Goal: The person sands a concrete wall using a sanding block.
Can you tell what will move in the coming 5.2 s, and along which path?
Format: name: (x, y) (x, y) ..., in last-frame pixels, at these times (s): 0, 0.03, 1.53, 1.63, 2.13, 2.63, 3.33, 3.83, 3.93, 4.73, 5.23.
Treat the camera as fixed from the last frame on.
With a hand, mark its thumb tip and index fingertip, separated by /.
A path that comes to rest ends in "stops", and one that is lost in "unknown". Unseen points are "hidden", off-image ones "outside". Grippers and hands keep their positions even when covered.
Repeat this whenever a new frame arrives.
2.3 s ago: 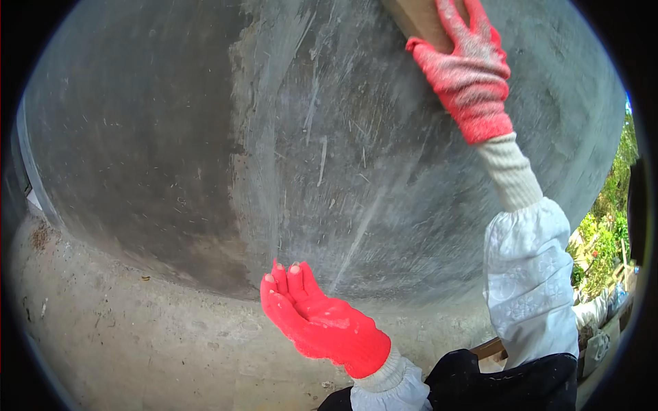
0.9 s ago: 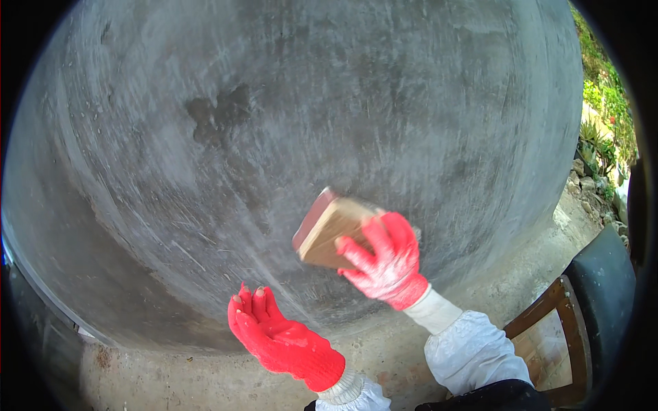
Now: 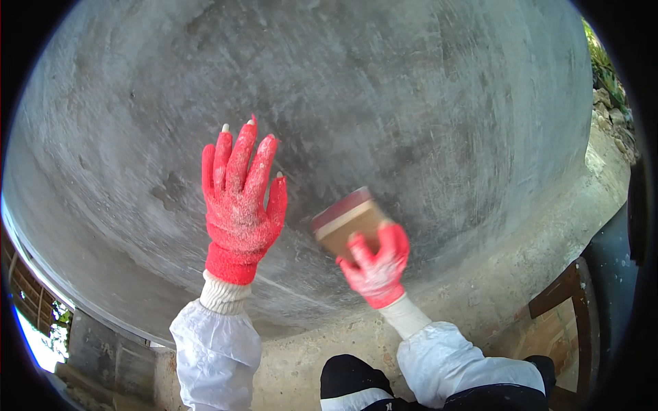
wooden sanding block: (353, 228) (332, 248) (497, 230) (491, 217) (490, 231) (475, 245) (467, 223) (452, 236) (440, 210) (434, 260) (427, 264)
left hand: (261, 182)/(261, 140) (270, 170)/(275, 126) (250, 147)/(272, 114) (247, 147)/(270, 114) (246, 147)/(267, 113) (244, 144)/(265, 112) (242, 140)/(267, 106) (246, 139)/(272, 107) (246, 137)/(273, 106) (258, 133)/(285, 103) (260, 137)/(289, 108)
right hand: (372, 231)/(395, 202) (357, 250)/(366, 226) (496, 217)/(511, 228) (492, 205)/(513, 214) (493, 217)/(510, 229) (474, 233)/(493, 240) (460, 219)/(493, 222) (440, 233)/(476, 234) (414, 226)/(466, 209) (410, 266)/(451, 251) (400, 276)/(433, 261)

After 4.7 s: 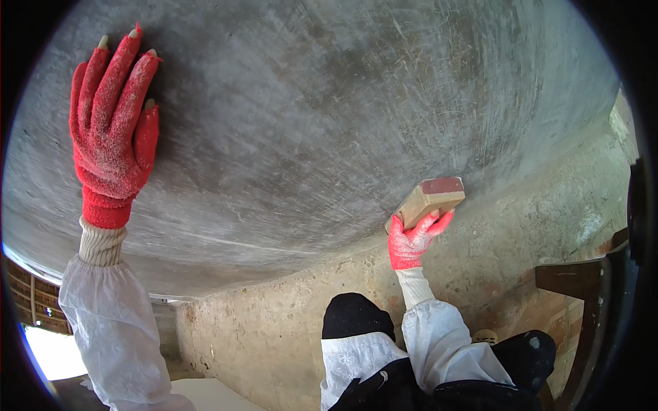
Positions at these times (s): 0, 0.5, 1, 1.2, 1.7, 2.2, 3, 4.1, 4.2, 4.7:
wooden sanding block: (426, 206) (418, 208) (379, 222) (353, 217) (365, 211) (344, 198) (496, 175) (497, 170) (494, 165) (525, 17)
left hand: (135, 99)/(150, 51) (143, 101)/(159, 54) (146, 96)/(163, 46) (142, 102)/(159, 53) (149, 101)/(164, 53) (153, 102)/(165, 52) (192, 112)/(211, 69) (191, 117)/(206, 75) (192, 120)/(206, 78) (200, 131)/(198, 85)
right hand: (396, 209)/(446, 198) (386, 219)/(425, 206) (368, 236)/(375, 230) (342, 234)/(351, 221) (363, 227)/(378, 213) (351, 212)/(356, 199) (468, 168)/(505, 168) (472, 154)/(518, 159) (470, 148)/(518, 152) (501, 53)/(548, 10)

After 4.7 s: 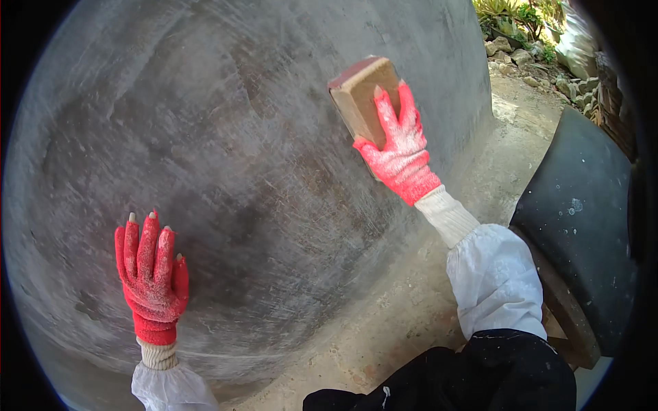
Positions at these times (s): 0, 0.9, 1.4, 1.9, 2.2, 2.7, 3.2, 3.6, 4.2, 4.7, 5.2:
wooden sanding block: (370, 108) (406, 166) (424, 185) (423, 213) (411, 154) (411, 129) (401, 164) (397, 199) (374, 201) (355, 223) (349, 245)
left hand: (173, 262)/(173, 231) (248, 317)/(226, 311) unknown
right hand: (363, 145)/(383, 91) (393, 184)/(415, 146) (413, 193)/(438, 163) (410, 221)/(438, 193) (400, 179)/(423, 141) (401, 147)/(426, 107) (394, 190)/(417, 153) (388, 223)/(407, 190) (364, 236)/(380, 203) (347, 263)/(360, 234) (340, 280)/(365, 241)

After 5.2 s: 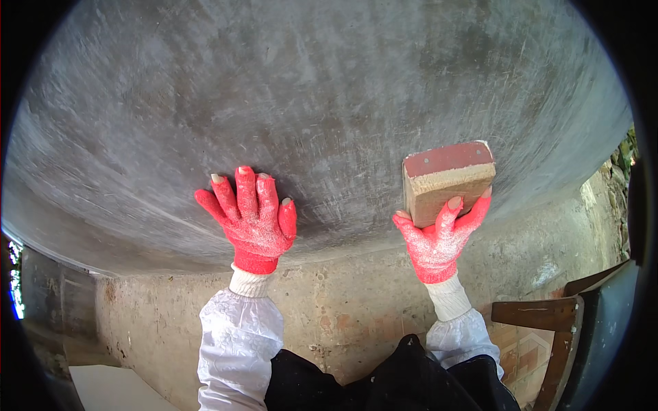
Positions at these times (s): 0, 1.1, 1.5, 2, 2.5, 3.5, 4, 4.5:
wooden sanding block: (447, 185) (378, 202) (359, 223) (335, 224) (324, 210) (275, 214) (261, 234) (241, 248)
left hand: (290, 200)/(265, 168) (385, 268)/(357, 246) (346, 233)/(342, 223) (369, 231)/(321, 232) (356, 223)/(299, 229) (315, 227)/(254, 234) (293, 237)/(238, 249) (274, 244)/(230, 256)
right hand: (403, 214)/(471, 195) (358, 240)/(381, 210) (380, 260)/(360, 240) (389, 266)/(366, 242) (364, 185)/(308, 155) (358, 140)/(347, 106) (352, 143)/(353, 104) (352, 145)/(352, 107)

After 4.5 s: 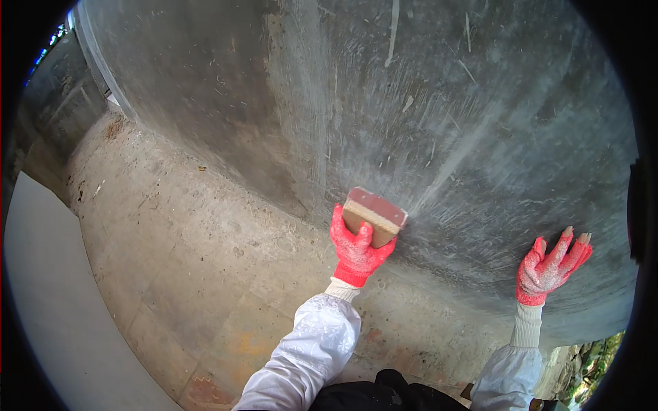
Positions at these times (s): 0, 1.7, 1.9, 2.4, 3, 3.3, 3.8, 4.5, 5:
wooden sanding block: (371, 218) (320, 165) (321, 154) (379, 121) (546, 202) (597, 267) (551, 266) (545, 314) (589, 313)
left hand: (394, 235)/(370, 221) (348, 191)/(312, 168) (355, 181)/(320, 155) (402, 163)/(392, 119) (534, 240)/(564, 198) (557, 265)/(597, 222) (601, 250)/(632, 222) (554, 163)/(580, 133) (550, 168)/(575, 139)
right hand: (545, 235)/(570, 224) (543, 237)/(567, 226) (542, 238)/(566, 228) (516, 241)/(541, 232) (505, 244)/(539, 234) (567, 270)/(607, 284) (529, 280)/(564, 284) (537, 302)/(550, 322) (586, 300)/(595, 318)

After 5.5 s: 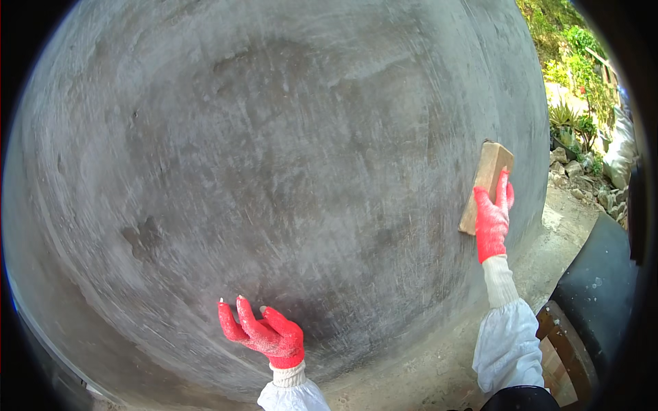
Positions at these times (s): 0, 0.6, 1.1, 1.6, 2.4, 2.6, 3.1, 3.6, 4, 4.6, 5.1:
wooden sanding block: (487, 189) (489, 189) (491, 184) (459, 136) (355, 234) (458, 131) (412, 70) (267, 23) (224, 53) (83, 90) (54, 102)
left hand: (258, 314)/(234, 300) (265, 311)/(245, 295) (265, 308)/(246, 292) (266, 308)/(246, 293) (264, 309)/(243, 296) (273, 308)/(253, 295) (252, 310)/(224, 300) (181, 330)/(151, 317) (150, 349)/(125, 334) (142, 358)/(122, 344) (145, 360)/(122, 347)
right hand: (463, 204)/(496, 176) (474, 194)/(503, 175) (477, 186)/(503, 169) (441, 149)/(470, 108) (377, 257)/(384, 215) (443, 137)/(474, 104) (391, 96)/(407, 38) (277, 59)/outside (248, 95)/(210, 33) (112, 130)/(74, 103) (75, 140)/(50, 115)

